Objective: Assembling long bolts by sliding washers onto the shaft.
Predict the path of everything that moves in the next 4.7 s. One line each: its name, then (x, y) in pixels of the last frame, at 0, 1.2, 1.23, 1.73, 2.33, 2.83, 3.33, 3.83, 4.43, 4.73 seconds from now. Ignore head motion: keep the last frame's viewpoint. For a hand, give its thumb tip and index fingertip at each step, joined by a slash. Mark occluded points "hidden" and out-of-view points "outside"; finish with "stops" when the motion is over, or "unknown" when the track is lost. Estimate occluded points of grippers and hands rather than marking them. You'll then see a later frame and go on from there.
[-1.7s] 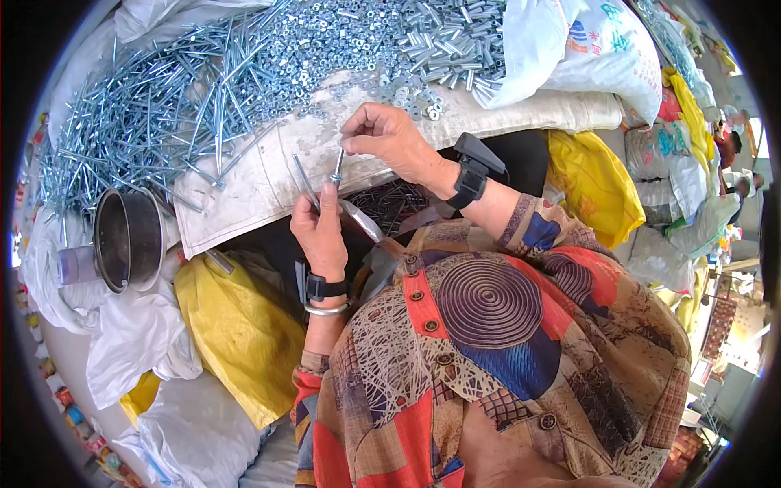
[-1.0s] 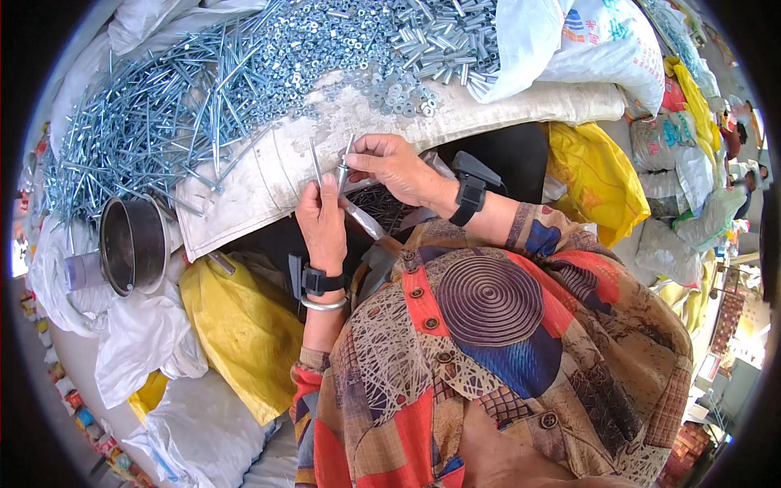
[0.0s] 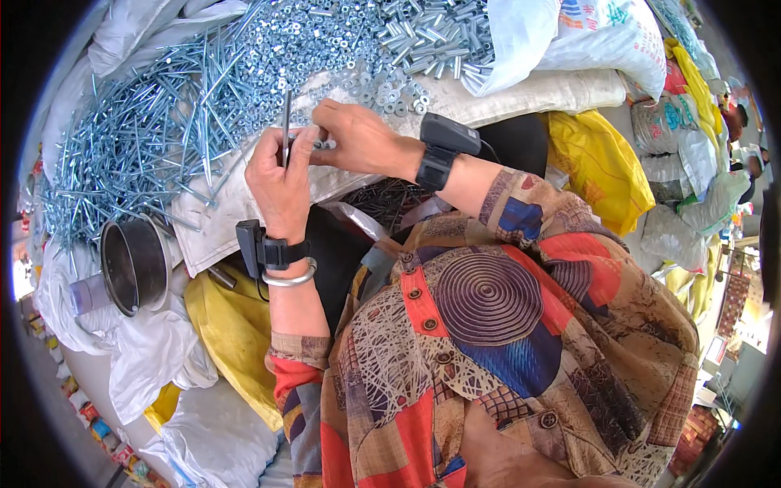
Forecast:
long steel bolt: (287, 127) (292, 121) (295, 120) (294, 123) (316, 151) (359, 162) (387, 162) (379, 169) (260, 197) (264, 194)
short metal sleeve: hidden hidden hidden hidden hidden hidden (397, 118) (385, 148) (274, 218) (277, 216)
left hand: (316, 129)/(305, 138) (313, 119)/(294, 139) (313, 119)/(294, 139) (311, 121)/(293, 145) (341, 161)/(334, 161) (362, 186)/(373, 178) (387, 190)/(396, 184) (376, 185)/(386, 182) (246, 210)/(276, 193) (251, 208)/(275, 192)
right hand: (313, 154)/(324, 132) (340, 102)/(323, 87) (346, 95)/(328, 83) (321, 152)/(321, 140) (380, 171)/(377, 164) (407, 69)/(409, 65) (403, 121)/(390, 99) (386, 157)/(380, 131) (394, 105)/(381, 89) (366, 115)/(351, 106)

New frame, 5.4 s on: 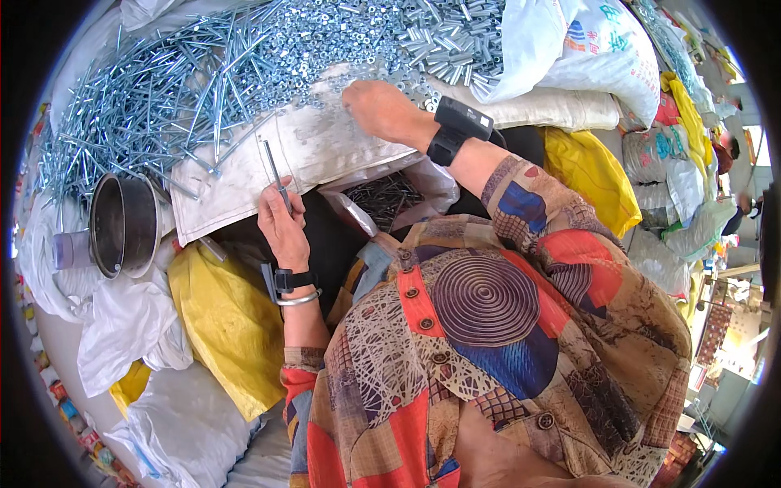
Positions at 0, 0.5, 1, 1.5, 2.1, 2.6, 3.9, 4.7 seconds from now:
long steel bolt: (277, 176) (277, 177) (294, 166) (312, 160) (302, 161) (305, 158) (314, 134) (317, 133)
small steel washer: hidden (325, 104) (319, 106) (318, 130) hidden hidden hidden hidden
left hand: (267, 187)/(288, 179) (268, 191)/(289, 182) (295, 184)/(304, 181) (312, 180)/(313, 183) (302, 182)/(304, 178) (305, 180)/(309, 178) (313, 123)/(311, 111) (314, 117)/(301, 126)
right hand: (356, 109)/(349, 108) (329, 108)/(326, 101) (326, 110)/(318, 104) (322, 138)/(319, 129) (313, 104)/(307, 100) (306, 130)/(305, 126) (316, 147)/(321, 137) (324, 141)/(318, 111)

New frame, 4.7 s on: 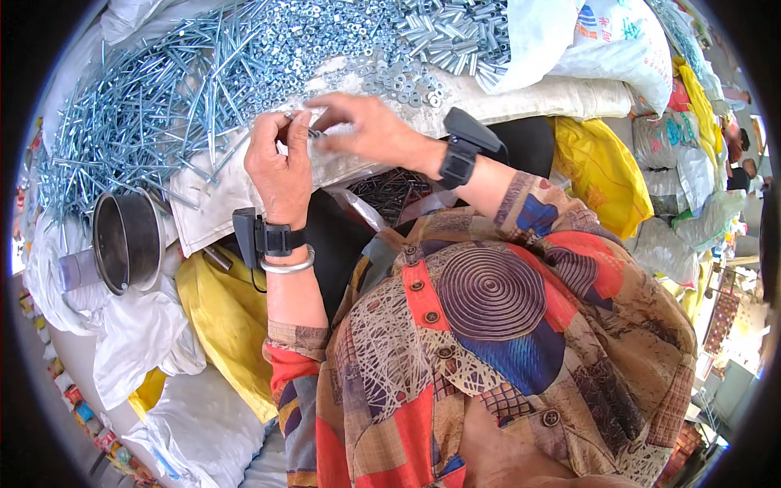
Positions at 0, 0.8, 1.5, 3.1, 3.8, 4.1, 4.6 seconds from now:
left hand: (308, 116)/(295, 126) (300, 117)/(287, 127) (302, 118)/(291, 128) (316, 262)/(312, 253) (249, 344)/(256, 347) (277, 340)/(271, 332) (299, 207)/(296, 197)
right hand: (321, 139)/(313, 107) (334, 97)/(319, 85) (324, 124)/(329, 127) (349, 151)/(330, 126) (378, 116)/(370, 97) (373, 126)/(367, 110) (369, 128)/(365, 114)

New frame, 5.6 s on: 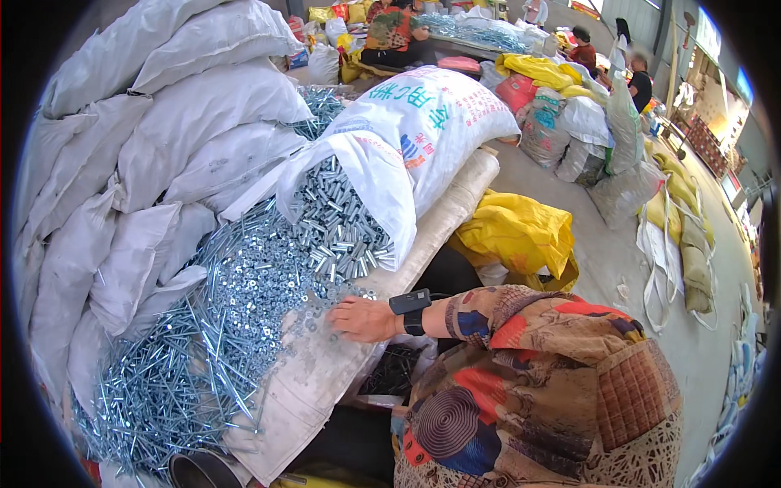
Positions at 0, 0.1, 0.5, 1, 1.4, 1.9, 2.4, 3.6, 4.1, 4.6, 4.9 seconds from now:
handful of steel nuts: hidden hidden hidden hidden hidden hidden hidden outside (276, 364) (293, 358) (291, 365)
left hand: (331, 414)/(325, 408) (330, 414)/(325, 409) (329, 421)/(323, 416) (330, 477)/(327, 471) outside outside outside outside (260, 347)/(267, 349) (297, 350)/(286, 345) (297, 355)/(285, 350)
right hand: (344, 339)/(335, 329) (345, 338)/(336, 328) (344, 338)/(334, 330) (347, 331)/(336, 323) (350, 330)/(336, 321) (348, 328)/(335, 321) (347, 327)/(336, 320) (340, 331)/(329, 321) (286, 329)/(276, 337) (285, 341)/(277, 341) (285, 342)/(277, 343)

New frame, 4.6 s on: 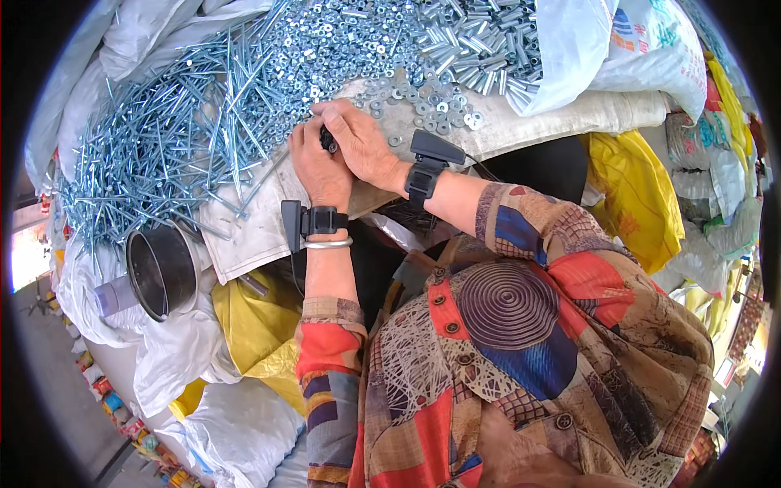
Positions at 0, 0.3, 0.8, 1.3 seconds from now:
handful of steel nuts: (328, 138) (321, 147) (346, 138) (336, 149)
left hand: (339, 131)/(328, 119) (335, 138)/(322, 126) (346, 151)/(312, 128) (270, 174)/(266, 174)
right hand: (329, 114)/(319, 111) (328, 116)/(316, 113) (383, 132)/(372, 109) (420, 127)/(417, 113)

